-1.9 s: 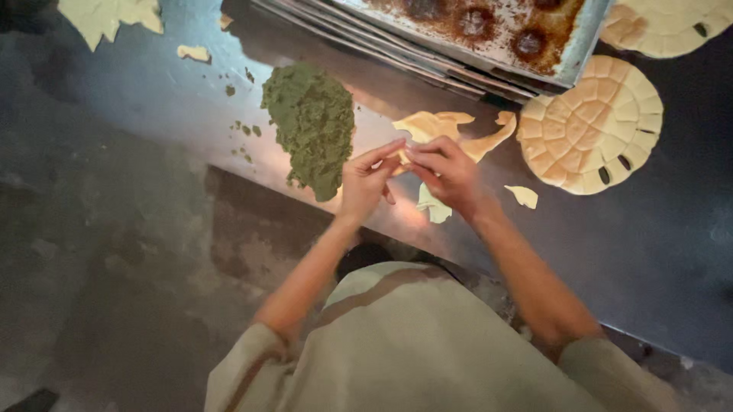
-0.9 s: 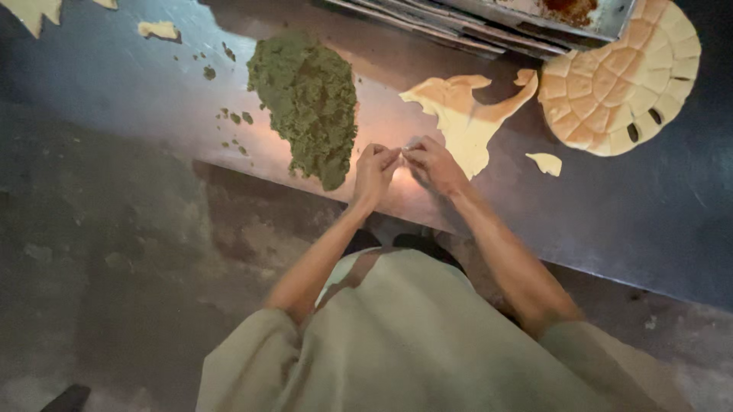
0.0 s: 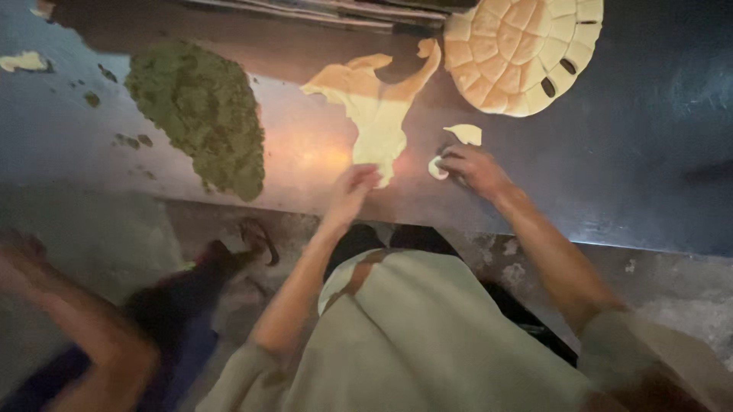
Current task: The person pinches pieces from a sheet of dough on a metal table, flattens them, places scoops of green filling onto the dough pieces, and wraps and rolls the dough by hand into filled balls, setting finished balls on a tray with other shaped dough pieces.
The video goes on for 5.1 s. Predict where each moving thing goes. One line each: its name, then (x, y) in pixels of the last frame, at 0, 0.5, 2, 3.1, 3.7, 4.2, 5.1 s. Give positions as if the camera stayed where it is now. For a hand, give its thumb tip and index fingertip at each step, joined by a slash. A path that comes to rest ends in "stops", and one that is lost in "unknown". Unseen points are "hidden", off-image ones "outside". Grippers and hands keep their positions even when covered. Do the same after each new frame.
pale filled dough ball: (438, 168) (411, 150) hidden (441, 124) (425, 93) (411, 43) outside
left hand: (371, 183)/(375, 169) (399, 163)/(404, 142) (301, 209)/(261, 191) (405, 120)/(433, 96) (391, 109)/(388, 57) (294, 149)/(305, 128) (454, 135)/(454, 115)
right hand: (449, 172)/(440, 162) (421, 162)/(417, 153) (407, 188)/(398, 159) (464, 136)/(462, 120) (434, 121)/(434, 78) unknown

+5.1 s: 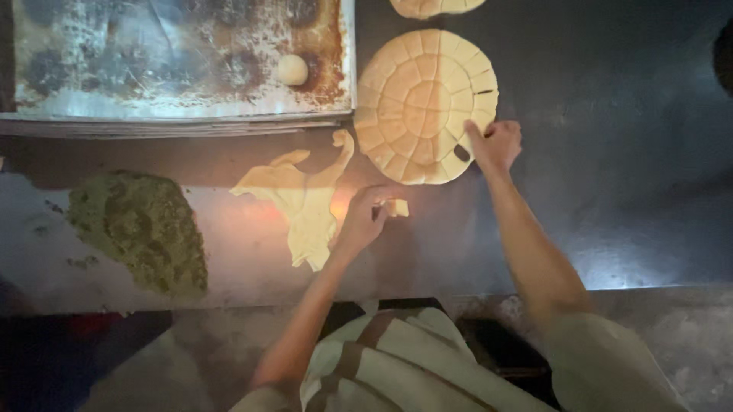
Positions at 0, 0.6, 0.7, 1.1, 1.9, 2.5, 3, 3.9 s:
pale dough piece: hidden hidden hidden hidden hidden (278, 202) (248, 285) (276, 248)
ragged dough sheet: (304, 206) (304, 206) (304, 206) (304, 206) (306, 220) (310, 224) (313, 211) (309, 194)
left hand: (387, 207)/(385, 187) (304, 208)/(299, 193) (277, 205)/(272, 191) (276, 221)/(272, 215) (285, 182)/(273, 170) (289, 210)/(278, 203) (259, 280)/(259, 274) (279, 263)/(273, 255)
right hand: (473, 121)/(488, 129) (395, 194)/(400, 182) (372, 193)/(377, 180) (354, 198)/(362, 194) (287, 183)/(277, 161) (288, 201)/(292, 192) (294, 189)/(286, 183) (291, 249)/(285, 241)

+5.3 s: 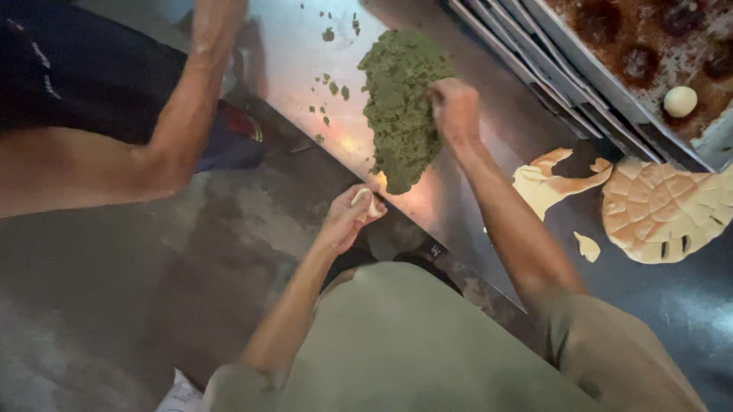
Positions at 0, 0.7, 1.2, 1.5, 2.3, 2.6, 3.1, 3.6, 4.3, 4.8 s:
pale dough piece: (368, 201) (364, 189) (381, 187) (385, 175) (386, 178) (433, 188) (515, 207) (531, 251) stops
lump of green filling: hidden (445, 83) (471, 175) (482, 162) (477, 157) (474, 155) hidden hidden hidden hidden
left hand: (368, 192)/(378, 187) (353, 161)/(366, 178) (379, 166)/(386, 174) (390, 178)/(387, 165) (376, 158)/(387, 168) (403, 147)/(404, 165) (499, 207)/(508, 195) (517, 244)/(532, 231) (515, 253)/(535, 245) (512, 260)/(519, 226)
right hand: (431, 95)/(431, 85) (435, 87)/(439, 72) (470, 174)/(472, 162) (478, 162)/(478, 156) (506, 112)/(506, 101) (485, 161)/(487, 148) (517, 219)/(528, 202) (547, 265)/(555, 253) (528, 259)/(531, 250) (534, 264)/(536, 259)

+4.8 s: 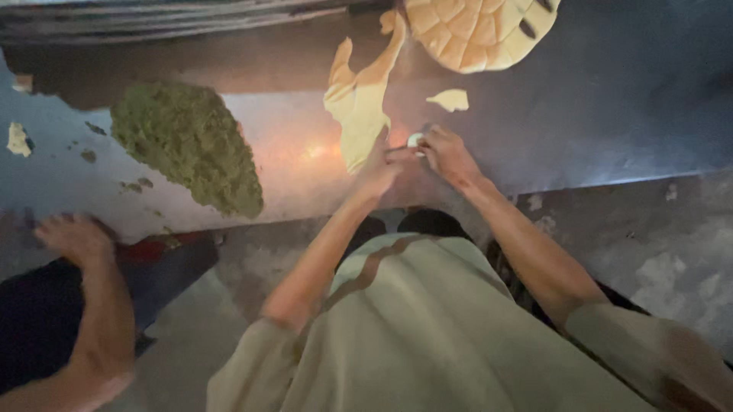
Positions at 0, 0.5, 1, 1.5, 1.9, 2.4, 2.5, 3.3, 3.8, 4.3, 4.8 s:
pale dough piece: (416, 143) (486, 129) (494, 131) (496, 122) (499, 116) (485, 124) (506, 122) (491, 111) (481, 104) outside hidden
left hand: (405, 163)/(390, 126) (337, 187)/(337, 174) (311, 195)/(313, 181) (309, 193)/(310, 181) (298, 210)/(297, 200) (286, 200)/(287, 190) (279, 202)/(280, 192) (303, 209)/(301, 200) (263, 211)/(263, 201) (256, 221)/(257, 210) (324, 147)/(323, 138)
right hand: (430, 146)/(427, 140) (497, 136)/(490, 125) (503, 132)/(500, 126) (473, 146)/(481, 113) (477, 124)/(481, 116) (484, 117)/(487, 110) (488, 117)/(492, 107) (475, 98)/(483, 91) (464, 107)/(469, 79) outside (404, 95)/(406, 84)

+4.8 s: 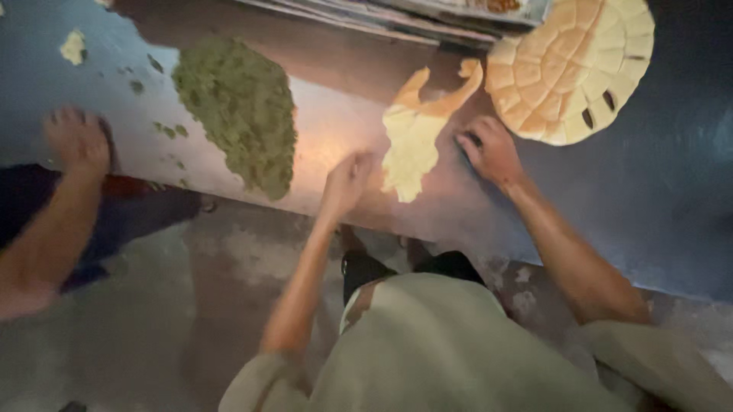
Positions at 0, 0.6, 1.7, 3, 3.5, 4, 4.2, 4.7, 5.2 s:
pale dough piece: hidden hidden (404, 122) (300, 116) (380, 162) (374, 181) (370, 172) (292, 207) (259, 212)
ragged dough sheet: (412, 136) (409, 143) (406, 160) (404, 159) (411, 146) stops
left hand: (368, 162)/(369, 153) (388, 81)/(382, 81) (408, 124)/(406, 112) (289, 90)/(315, 90) (366, 137)/(382, 138) (361, 152)/(388, 138) (334, 152)/(375, 142) (276, 201)/(288, 196) (242, 205)/(257, 194)
right hand: (459, 142)/(465, 133) (398, 89)/(399, 72) (408, 132)/(412, 121) (399, 134)/(392, 100) (389, 196)/(380, 182) (380, 178)/(378, 170) (363, 161)/(363, 154) (270, 168)/(264, 149) (287, 148)/(270, 134)

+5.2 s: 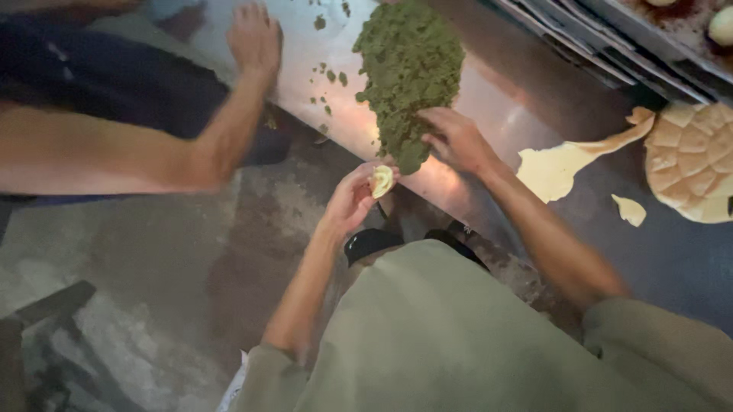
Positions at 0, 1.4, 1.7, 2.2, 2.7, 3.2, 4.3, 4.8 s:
pale dough piece: (381, 181) (520, 158) (553, 147) (565, 211) (554, 221) stops
lump of green filling: (426, 129) (580, 175) (545, 160) (565, 208) hidden hidden hidden hidden
left hand: (372, 170)/(384, 163) (518, 142)/(528, 147) (540, 151)/(547, 134) (556, 207)/(568, 188) (543, 225)/(559, 208) (529, 223)/(546, 208) (546, 218)/(570, 206) (534, 211)/(549, 207)
right hand: (432, 131)/(423, 112) (584, 181)/(590, 167) (561, 175)/(572, 159) (578, 223)/(587, 206) (558, 220)/(563, 210) (545, 238)/(551, 226) (560, 228)/(570, 212) (555, 224)/(559, 211)

